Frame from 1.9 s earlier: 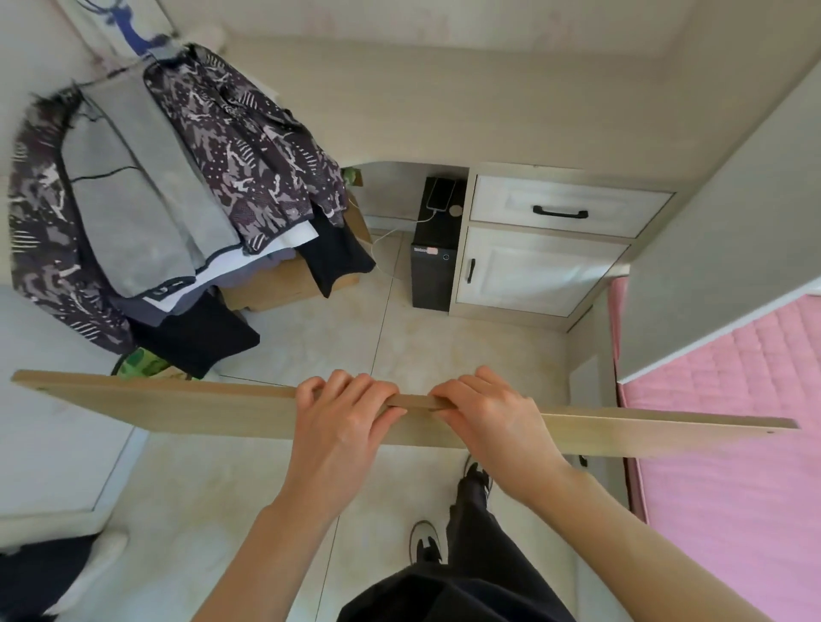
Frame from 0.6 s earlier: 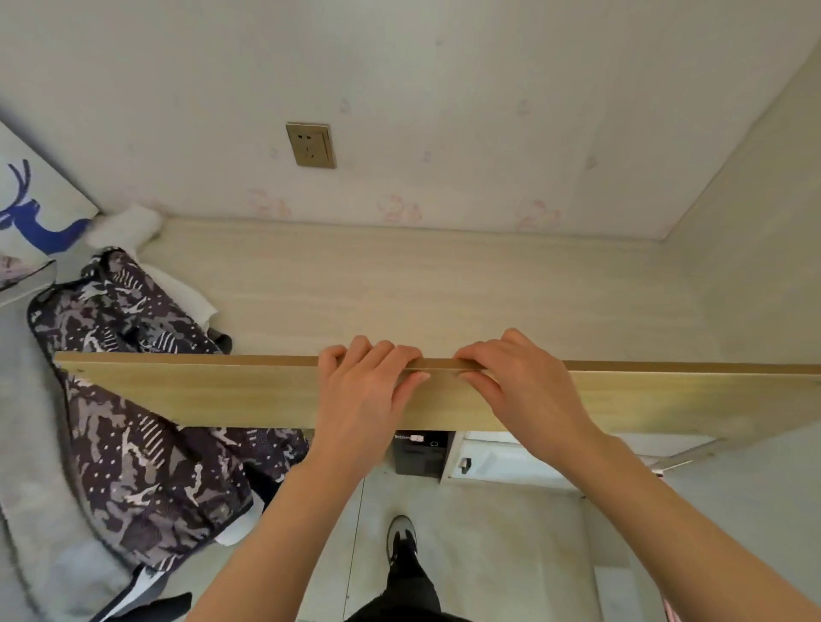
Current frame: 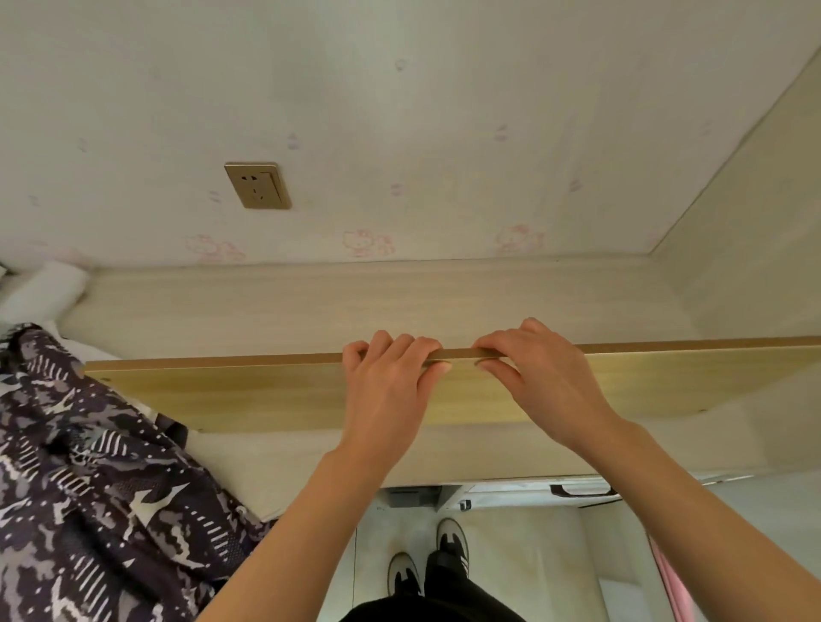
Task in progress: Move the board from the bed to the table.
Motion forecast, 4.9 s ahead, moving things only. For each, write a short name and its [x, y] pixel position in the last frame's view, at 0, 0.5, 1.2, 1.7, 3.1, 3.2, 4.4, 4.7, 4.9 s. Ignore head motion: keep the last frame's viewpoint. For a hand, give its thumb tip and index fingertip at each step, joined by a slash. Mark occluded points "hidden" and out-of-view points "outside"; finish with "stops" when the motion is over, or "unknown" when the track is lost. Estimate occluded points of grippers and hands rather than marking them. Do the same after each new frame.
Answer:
long wooden board: [455, 387] [467, 367] [449, 365] [432, 375] [414, 378] [414, 379] [396, 382] stops
left hand: [444, 356]/[437, 352] [451, 337]/[444, 336] [416, 321]/[406, 319] [383, 351]/[370, 304] [376, 383]/[356, 352] [374, 383]/[354, 352] [336, 410]/[312, 380] stops
right hand: [478, 358]/[473, 350] [481, 334]/[472, 326] [482, 328]/[490, 312] [465, 337]/[475, 310] [447, 337]/[447, 322] [455, 362]/[453, 342] [458, 398]/[468, 364] stops

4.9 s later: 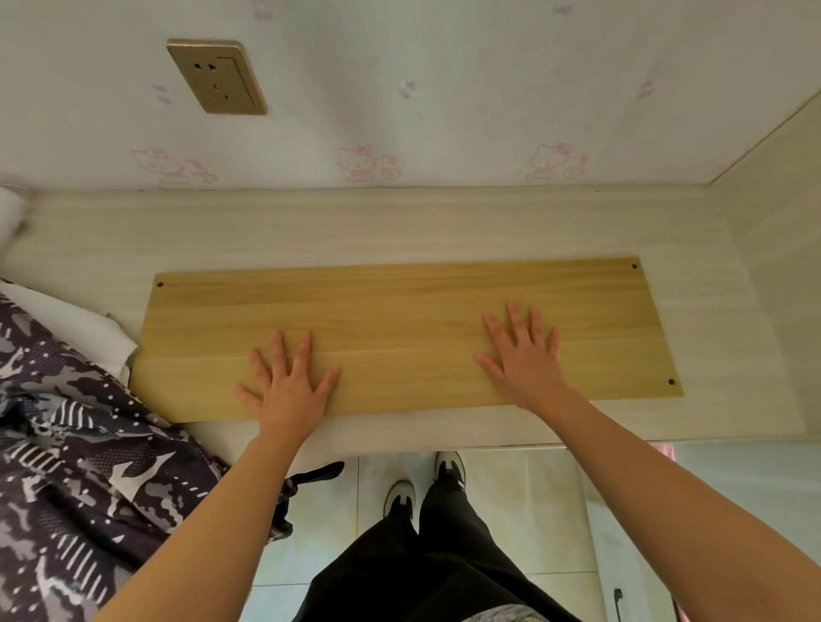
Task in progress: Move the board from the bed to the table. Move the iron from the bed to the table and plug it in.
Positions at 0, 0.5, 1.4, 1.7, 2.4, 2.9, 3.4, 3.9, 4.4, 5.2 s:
left hand: [336, 367]/[306, 333] [411, 425]/[409, 388] outside outside outside outside outside outside outside outside
right hand: [478, 353]/[489, 312] [513, 433]/[533, 396] outside outside outside outside outside outside outside outside

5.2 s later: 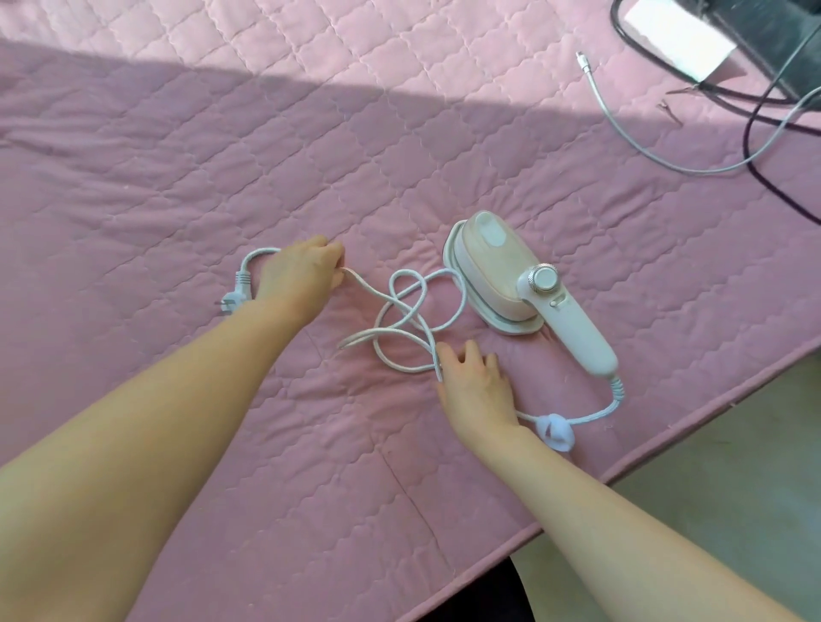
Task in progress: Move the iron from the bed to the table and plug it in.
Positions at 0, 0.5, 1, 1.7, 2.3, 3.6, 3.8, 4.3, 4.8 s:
small cream handheld iron: [523, 278] [523, 278] [523, 278] [523, 278] [519, 272] [569, 252] [566, 255] [475, 296] hidden
white iron resting base: [482, 292] [482, 292] [482, 292] [482, 292] [482, 292] [496, 284] [476, 306] [268, 381] hidden
white power cord with plug: [408, 314] [427, 319] [438, 338] [416, 361] [429, 350] [467, 332] [444, 360] [235, 509] hidden
left hand: [342, 268]/[330, 266] [399, 274]/[392, 302] [443, 351]/[434, 343] [411, 338]/[401, 336] [439, 325]/[440, 327] [492, 301]/[467, 300] [460, 323]/[448, 321] [249, 431]/[237, 437] unknown
right hand: [454, 397]/[445, 365] [470, 392]/[458, 359] [462, 395]/[469, 344] [524, 364]/[521, 339] [525, 318]/[573, 296] [592, 287]/[630, 295] [594, 297]/[636, 304] [535, 405]/[638, 407] unknown

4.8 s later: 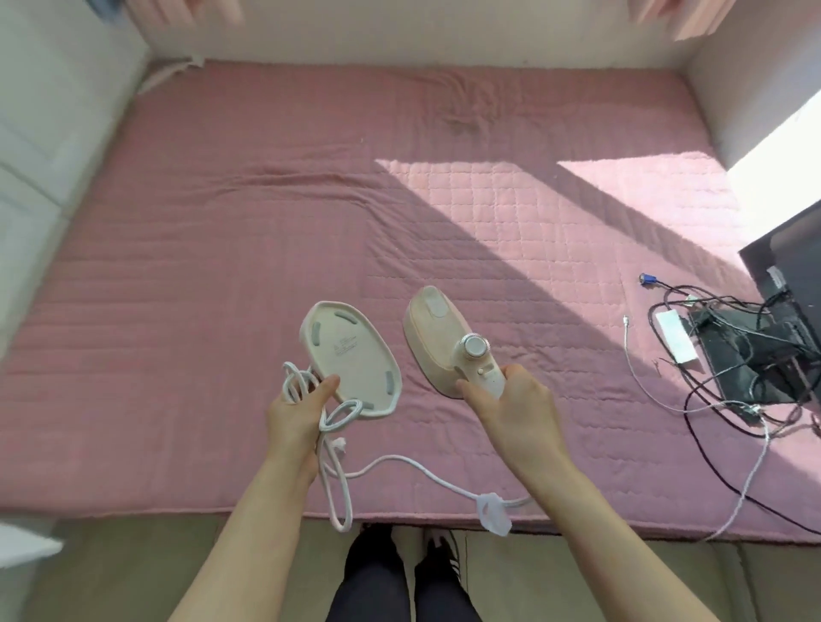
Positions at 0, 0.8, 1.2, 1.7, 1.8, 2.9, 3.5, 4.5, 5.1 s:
small cream handheld iron: [452, 346] outside outside outside outside outside outside outside outside
white iron resting base: [350, 358] outside outside outside outside outside outside outside outside
white power cord with plug: [325, 421] outside outside outside outside outside outside outside outside
left hand: [339, 378]/[332, 379] outside outside outside outside unknown
right hand: [459, 374]/[489, 389] outside outside outside outside outside outside outside outside

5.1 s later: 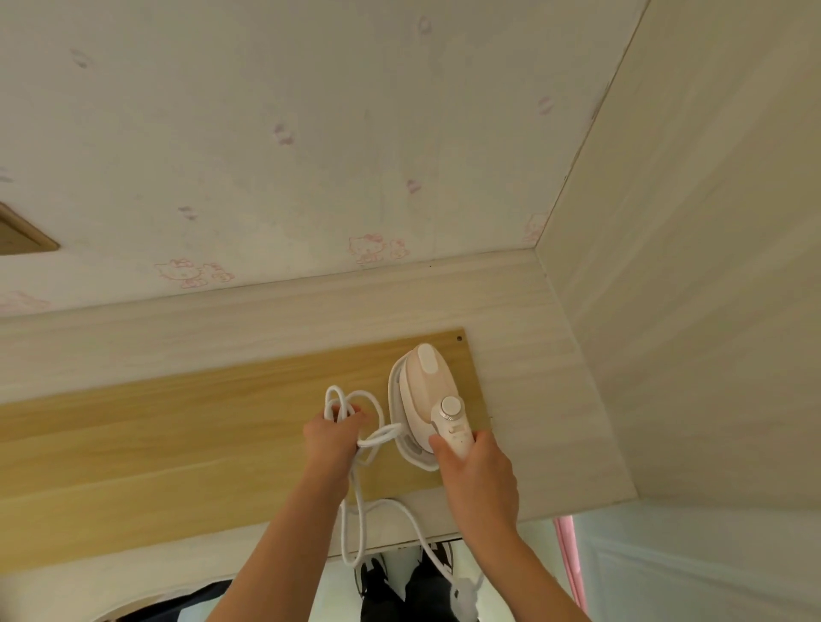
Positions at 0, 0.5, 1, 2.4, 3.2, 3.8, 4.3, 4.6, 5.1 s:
small cream handheld iron: [437, 401] [434, 400] [411, 394] [421, 383] stops
white power cord with plug: [359, 446] [276, 446] [192, 453] [136, 351] [46, 430] [1, 428] [49, 445] [66, 450] outside
left hand: [369, 416]/[363, 413] [299, 412]/[288, 417] [217, 406]/[199, 406] [64, 355]/[101, 358] outside outside outside outside outside
right hand: [434, 431]/[459, 447] [414, 437]/[439, 452] [385, 438]/[413, 441] [176, 362]/[162, 400] [199, 345]/[198, 351] outside outside [15, 407]/[15, 424] outside

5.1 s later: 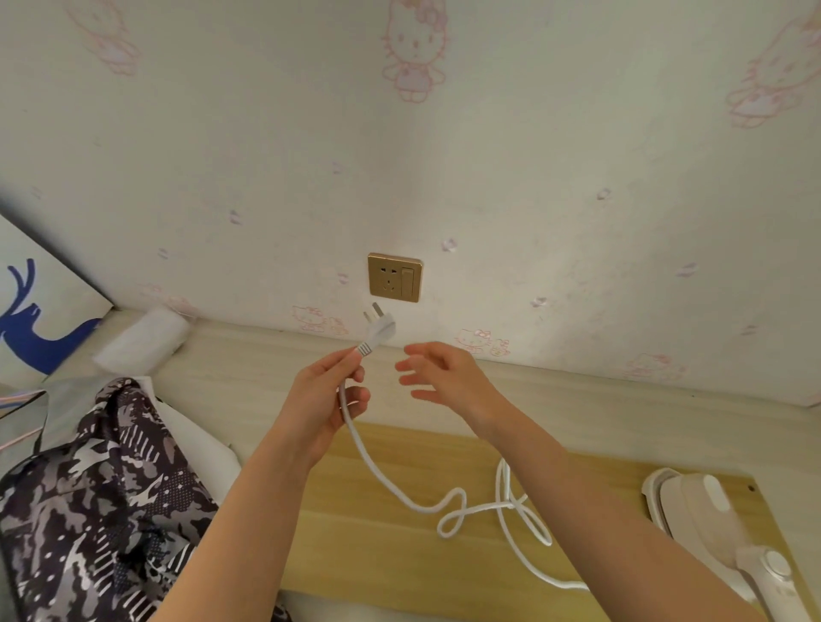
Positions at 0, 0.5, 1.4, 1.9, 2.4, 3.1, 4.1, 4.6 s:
white power cord with plug: [455, 508] [452, 497] [450, 464] [449, 441] [452, 440] [450, 466] [486, 488] [486, 488]
left hand: [360, 355]/[371, 353] [373, 349]/[377, 335] [376, 329]/[381, 325] [377, 309]/[375, 293] [378, 300]/[378, 285] [376, 301]/[377, 288] [466, 504]/[464, 472] outside
right hand: [411, 358]/[403, 351] [398, 326]/[405, 313] [386, 311]/[391, 298] [384, 298]/[391, 290] [386, 299]/[395, 284] [391, 297]/[393, 287] [521, 506]/[516, 476] outside

